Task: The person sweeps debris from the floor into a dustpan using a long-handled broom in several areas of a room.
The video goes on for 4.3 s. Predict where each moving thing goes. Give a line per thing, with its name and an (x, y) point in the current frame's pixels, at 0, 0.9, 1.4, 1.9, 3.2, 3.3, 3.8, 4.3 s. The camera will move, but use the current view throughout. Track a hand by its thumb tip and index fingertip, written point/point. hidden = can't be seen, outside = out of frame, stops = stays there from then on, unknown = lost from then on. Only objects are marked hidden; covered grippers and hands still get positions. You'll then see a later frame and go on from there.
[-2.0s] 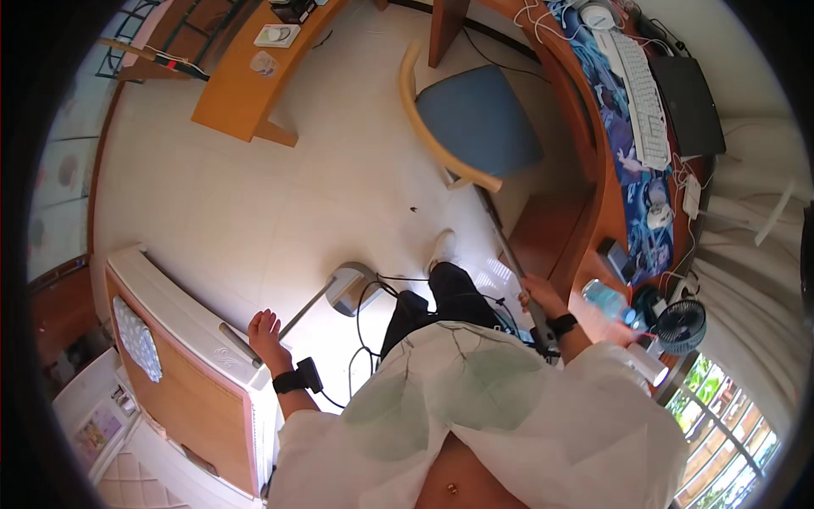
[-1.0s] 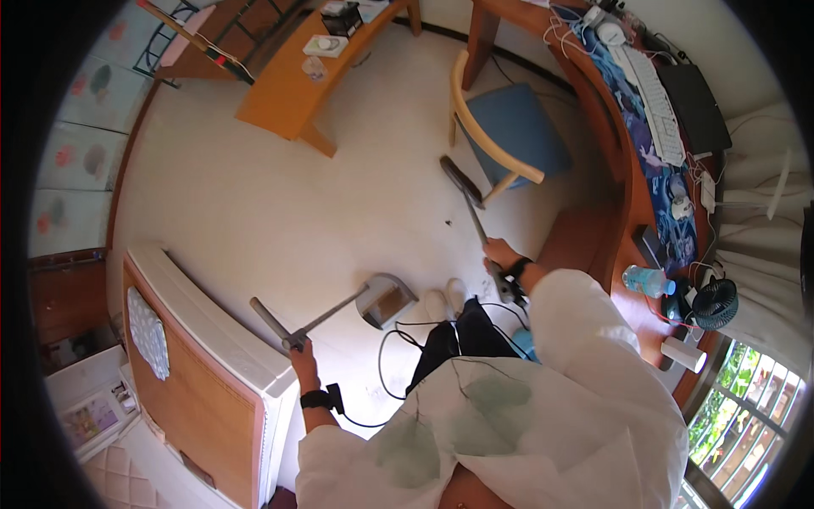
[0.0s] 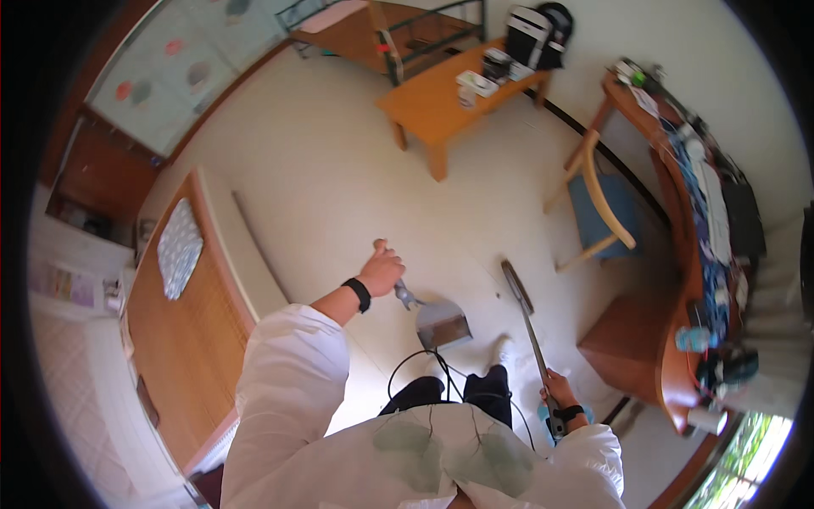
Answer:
long-handled gray broom: (529, 326) (533, 357) (565, 368) (597, 309) (610, 305) (612, 305) (606, 327) (609, 337)
long-handled gray dustpan: (439, 323) (440, 312) (450, 321) (457, 316) (545, 301) stops
left hand: (392, 273)/(393, 274) (355, 324)/(345, 319) (355, 329)/(345, 326) (352, 338)/(345, 332) (608, 219)/(598, 223) (607, 218)/(600, 223) (597, 195)/(593, 201) (605, 217)/(602, 221)
right hand: (544, 374)/(541, 375) (516, 365)/(515, 365) (548, 386)/(545, 387) (582, 329)/(582, 326) (598, 343)/(601, 339) (600, 343)/(603, 338) (597, 377)/(600, 370) (604, 381)/(604, 374)

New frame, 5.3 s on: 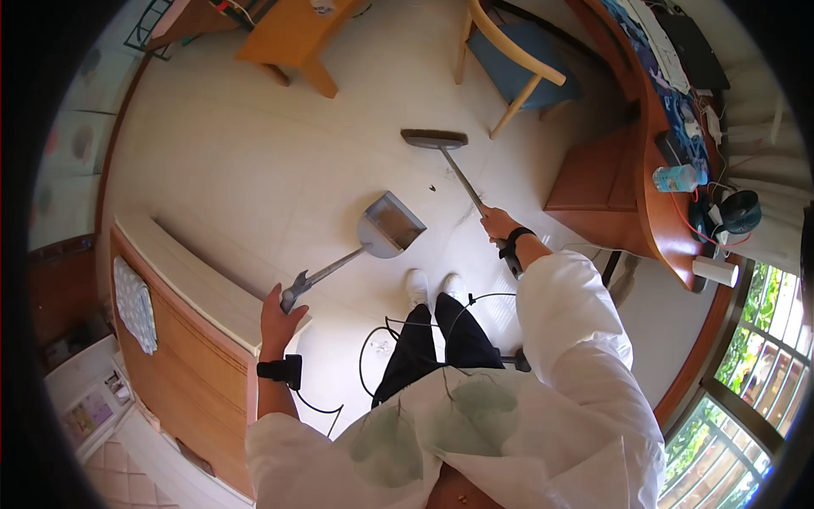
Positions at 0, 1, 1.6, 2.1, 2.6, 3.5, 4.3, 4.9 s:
long-handled gray broom: (460, 176) (534, 249) (461, 248) (460, 249) (485, 248) (476, 251) (474, 242) (472, 245)
long-handled gray dustpan: (387, 228) (403, 242) (387, 250) (387, 249) (376, 249) (376, 255) stops
left hand: (302, 305)/(277, 282) (313, 306)/(306, 294) (318, 289)/(315, 276) (314, 284)/(315, 272) (315, 283)/(321, 272) (322, 281)/(326, 272) stops
right hand: (485, 221)/(482, 215) (538, 280)/(535, 281) (454, 265)/(453, 265) (476, 267)/(476, 277) (500, 264)/(499, 275) (485, 262)/(486, 271) stops

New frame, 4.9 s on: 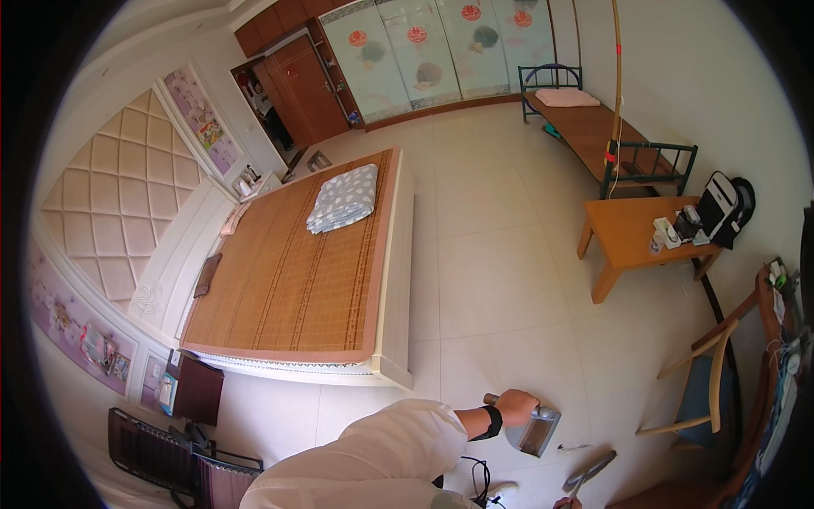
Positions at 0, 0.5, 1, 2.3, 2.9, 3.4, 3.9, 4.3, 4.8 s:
long-handled gray dustpan: (534, 430) (534, 430) (534, 430) (533, 430) (532, 431) (530, 432) (531, 433) (530, 434) (557, 434)
right hand: (572, 499)/(568, 502) (574, 498)/(567, 501) (573, 494)/(568, 498) (572, 492)/(567, 497) (573, 492)/(566, 496) (575, 490)/(565, 494) (576, 493)/(567, 496) (574, 493)/(566, 492) (564, 478)/(560, 479)

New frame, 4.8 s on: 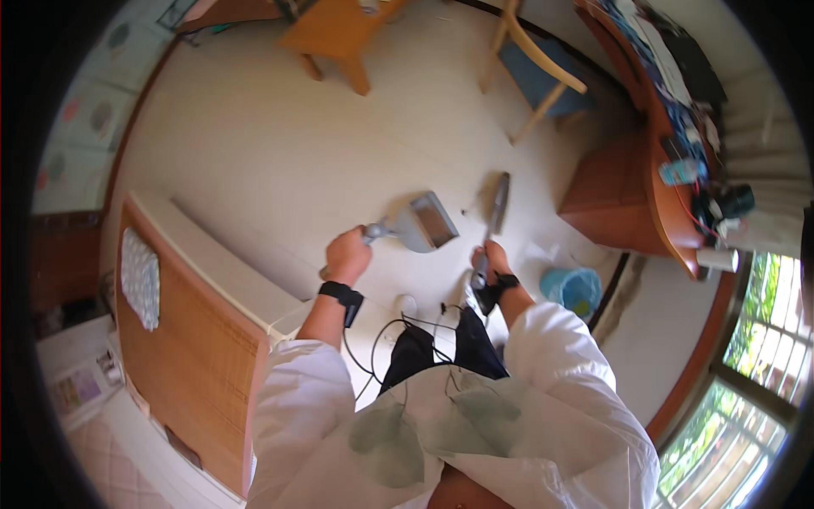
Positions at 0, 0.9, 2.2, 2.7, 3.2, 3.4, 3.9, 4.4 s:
long-handled gray broom: (491, 227) (510, 223) (505, 250) (482, 280) (485, 309) (421, 271) (411, 242) (515, 222)
long-handled gray dustpan: (422, 224) (438, 220) (407, 234) (395, 238) (320, 247) (288, 239) (261, 233) (293, 190)
left hand: (360, 239)/(366, 230) (357, 236)/(360, 227) (340, 258)/(342, 251) (323, 274)/(320, 263) (255, 348)/(247, 346) (238, 361)/(230, 360) (229, 353)/(222, 351) (243, 277)/(237, 279)
right hand: (484, 239)/(483, 244) (499, 254)/(500, 256) (503, 281)/(504, 278) (511, 323)/(505, 316) (464, 306)/(470, 311) (381, 273)/(378, 272) (438, 264)/(440, 275) (522, 240)/(525, 246)

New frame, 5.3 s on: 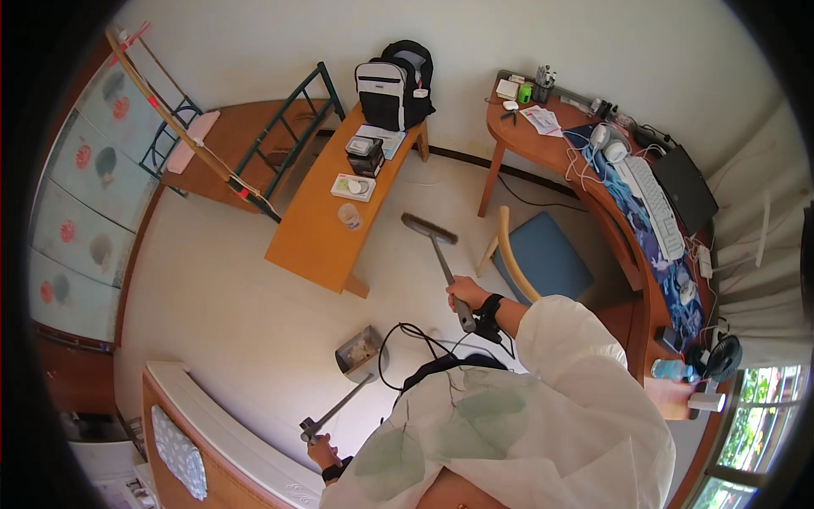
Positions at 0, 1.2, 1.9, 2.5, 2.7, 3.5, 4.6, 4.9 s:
long-handled gray broom: (444, 263) (419, 162) (425, 163) (465, 161) (470, 164) (474, 165) (443, 155) (443, 169)
long-handled gray dustpan: (362, 356) (363, 315) stops
left hand: (329, 433)/(322, 434) (327, 408)/(327, 416) (315, 404)/(311, 408) (300, 390)/(295, 389) stops
right hand: (447, 286)/(451, 289) (426, 173)/(426, 171) (441, 178)/(438, 177) (475, 185)/(473, 186) (492, 187)/(488, 188) (483, 185)/(482, 185) (459, 175)/(457, 177) (461, 183)/(458, 183)

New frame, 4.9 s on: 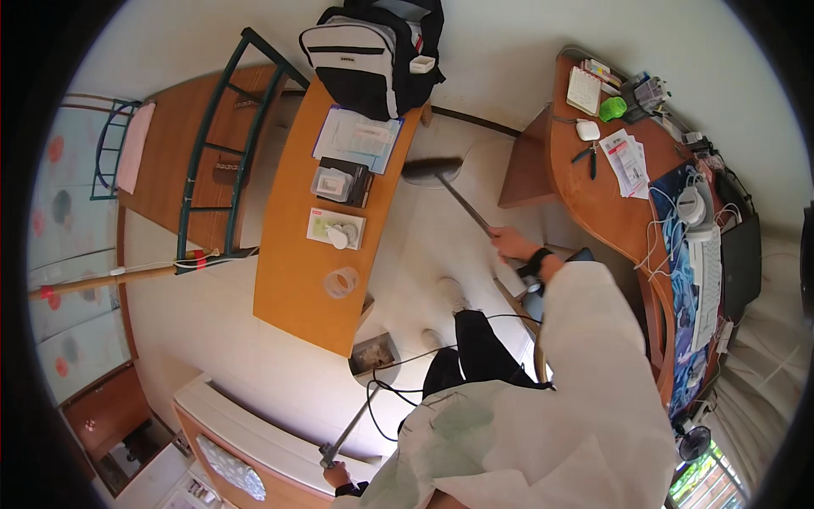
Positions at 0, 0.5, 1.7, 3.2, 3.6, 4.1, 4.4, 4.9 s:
long-handled gray broom: (466, 206) (447, 183) (474, 197) (453, 232) (421, 283) (459, 342) (470, 281) (453, 386)
long-handled gray dustpan: (374, 360) (375, 359) (376, 364) (377, 371) (374, 383) (377, 408) (385, 400) (393, 403)
left hand: (340, 460)/(336, 459) (336, 455)/(332, 455) (339, 455)/(335, 455) (369, 468)/(367, 468) (371, 469)/(369, 470) (377, 478)/(374, 481) (383, 488)/(379, 489) (384, 477)/(380, 478)
right hand: (492, 237)/(486, 231) (462, 227)/(460, 221) (478, 240)/(475, 238) (472, 266)/(466, 259) (451, 317)/(445, 304) (496, 360)/(494, 358) (469, 315)/(472, 316) (482, 383)/(487, 387)

